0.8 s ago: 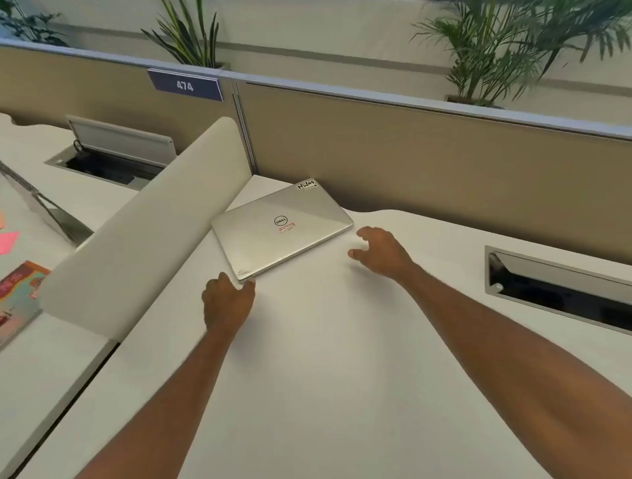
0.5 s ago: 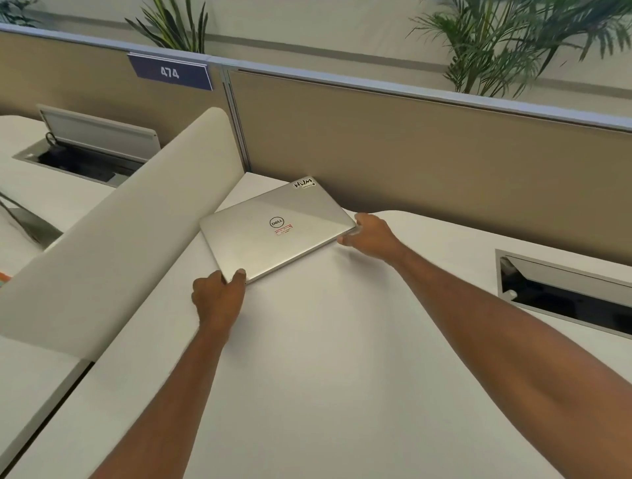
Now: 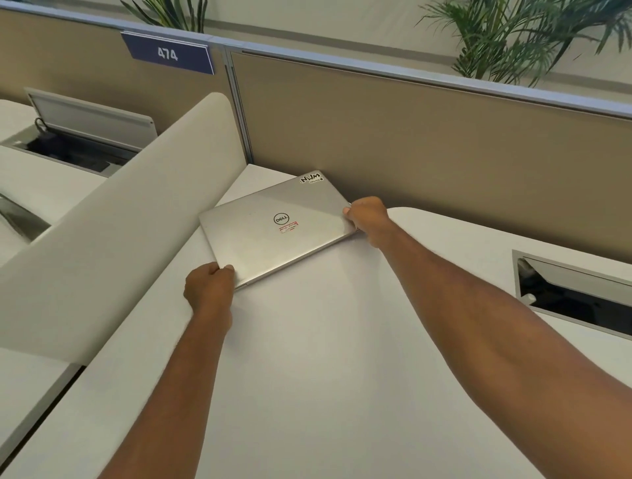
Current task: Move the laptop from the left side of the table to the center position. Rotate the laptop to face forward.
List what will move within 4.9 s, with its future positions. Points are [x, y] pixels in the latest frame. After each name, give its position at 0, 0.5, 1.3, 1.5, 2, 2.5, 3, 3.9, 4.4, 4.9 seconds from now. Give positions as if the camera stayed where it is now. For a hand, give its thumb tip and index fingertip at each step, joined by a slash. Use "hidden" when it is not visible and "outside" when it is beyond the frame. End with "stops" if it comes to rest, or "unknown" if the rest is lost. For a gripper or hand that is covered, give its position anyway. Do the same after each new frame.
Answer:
silver Dell laptop: [281, 224] [285, 227] [356, 306] [408, 352] outside outside outside outside outside outside
left hand: [228, 274]/[229, 274] [227, 277]/[225, 266] [263, 375]/[256, 348] [298, 428]/[290, 389] outside outside outside outside outside/[603, 434] outside/[593, 431]
right hand: [346, 214]/[351, 215] [354, 224]/[351, 220] [459, 316]/[455, 302] [525, 368]/[521, 348] outside outside outside outside outside outside

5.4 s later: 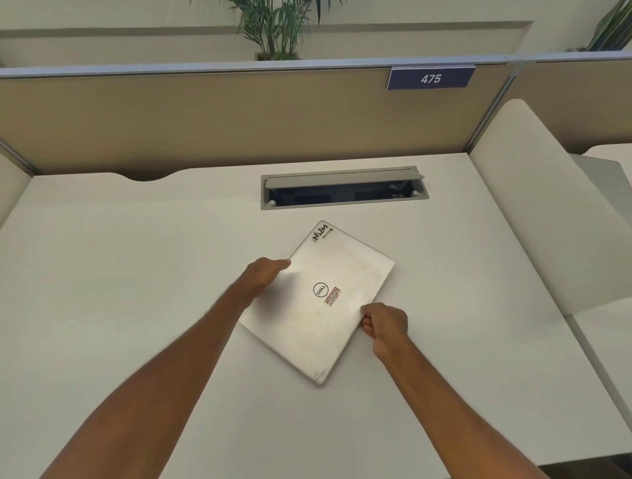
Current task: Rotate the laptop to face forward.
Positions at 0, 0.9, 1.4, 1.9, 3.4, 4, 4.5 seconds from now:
silver Dell laptop: [320, 294] [329, 302] [327, 302] [328, 301] [332, 306] [330, 314] [331, 315]
left hand: [290, 260]/[277, 273] [284, 295]/[290, 309] [307, 275]/[292, 267] [330, 253]/[315, 246] [269, 296]/[260, 301] [266, 326]/[256, 327] [276, 323]/[265, 313]
right hand: [362, 315]/[363, 313] [371, 296]/[375, 291] [334, 341]/[339, 347] [325, 364]/[329, 364] [396, 309]/[401, 314] [393, 304]/[401, 312] [386, 300]/[399, 296]

